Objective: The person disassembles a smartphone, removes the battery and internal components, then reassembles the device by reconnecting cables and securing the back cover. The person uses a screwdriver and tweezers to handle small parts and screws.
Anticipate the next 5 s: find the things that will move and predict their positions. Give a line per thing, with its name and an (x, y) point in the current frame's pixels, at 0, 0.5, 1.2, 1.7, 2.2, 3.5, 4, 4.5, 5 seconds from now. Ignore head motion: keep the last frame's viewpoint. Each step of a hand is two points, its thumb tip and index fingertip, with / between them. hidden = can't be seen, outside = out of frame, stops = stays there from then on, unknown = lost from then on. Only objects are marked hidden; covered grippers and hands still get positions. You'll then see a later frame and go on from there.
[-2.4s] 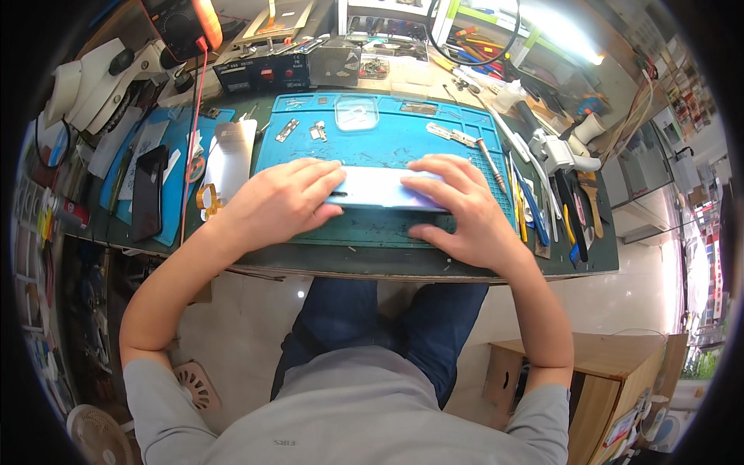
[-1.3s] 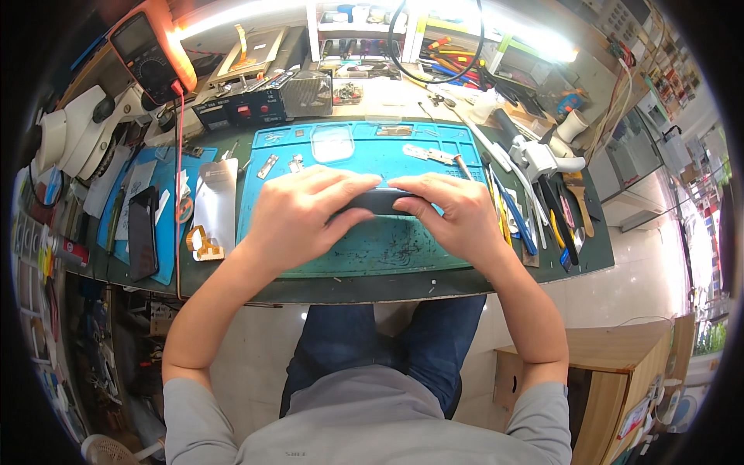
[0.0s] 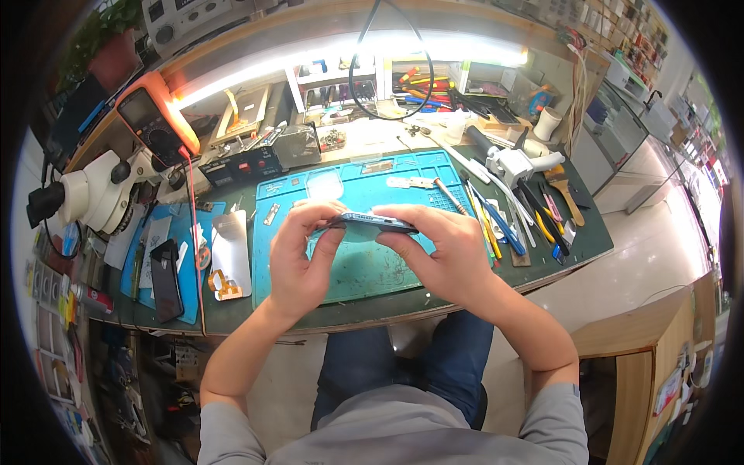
smartphone with black screen and pale back: (367, 222) (350, 225) (366, 255) (374, 258) (350, 232) (311, 272) (340, 270) stops
small SIM card tray: hidden hidden hidden hidden hidden (329, 188) (360, 158) (366, 163) (368, 160)
left hand: (343, 234)/(336, 197) (343, 243)/(330, 204) (348, 258)/(350, 238) (345, 261)/(344, 244) (330, 227)/(325, 201) (292, 229)/(333, 248) (326, 205)/(321, 202) (330, 196)/(323, 189) (320, 197)/(325, 190)
right hand: (380, 242)/(381, 217) (374, 247)/(375, 225) (377, 264)/(373, 240) (387, 263)/(392, 240) (435, 191)/(417, 161) (340, 194)/(341, 186) (370, 163)/(373, 166) (375, 167)/(374, 159) (376, 163)/(372, 154)

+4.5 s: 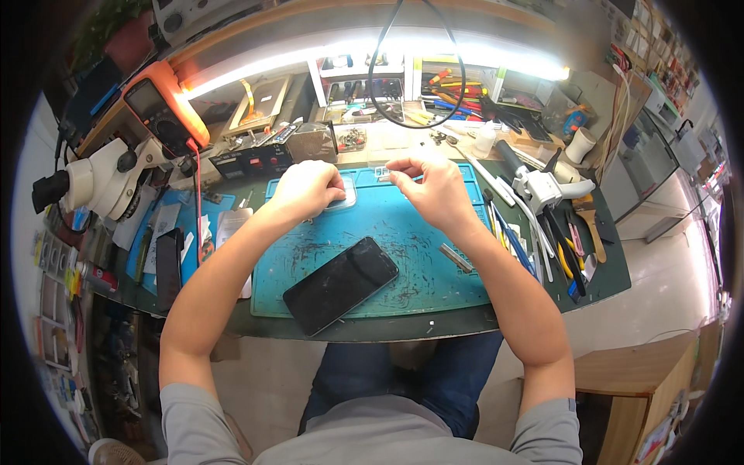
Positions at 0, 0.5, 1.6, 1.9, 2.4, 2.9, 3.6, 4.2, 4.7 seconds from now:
small SIM card tray: (381, 171) (382, 167) (381, 166) (373, 174) (371, 178) (366, 185) (363, 186) (369, 186) (378, 171)
left hand: (342, 199)/(335, 191) (332, 199)/(337, 192) (339, 182)/(348, 174) (352, 176)/(359, 173) (350, 181)/(350, 176) (354, 185)/(355, 178) (351, 179)/(359, 178) (366, 195)/(363, 186) (347, 292)/(329, 255)
right hand: (391, 174)/(391, 166) (392, 171)/(390, 160) (393, 171)/(388, 160) (384, 175)/(379, 167) (383, 179)/(378, 173) (375, 186)/(370, 181) (372, 183)/(366, 178) (375, 185)/(374, 182) (387, 170)/(379, 164)

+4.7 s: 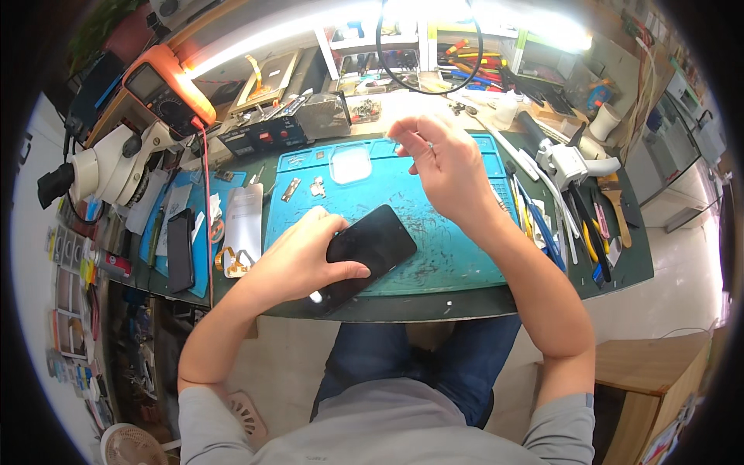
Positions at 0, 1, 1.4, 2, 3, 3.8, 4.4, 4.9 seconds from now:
smartphone with black screen and pale back: (364, 253) (377, 247) (371, 244) (368, 246) (355, 187) stops
small SIM card tray: (393, 141) (387, 218) (393, 208) hidden hidden hidden hidden hidden
left hand: (361, 269)/(343, 231) (360, 258)/(361, 230) (357, 254)/(355, 229) (356, 253)/(354, 227) (356, 190)/(355, 170) stops
right hand: (403, 139)/(394, 133) (407, 225)/(388, 208) (400, 234)/(389, 199) (402, 234)/(405, 215) (399, 214)/(387, 172) (407, 217)/(394, 176) stops

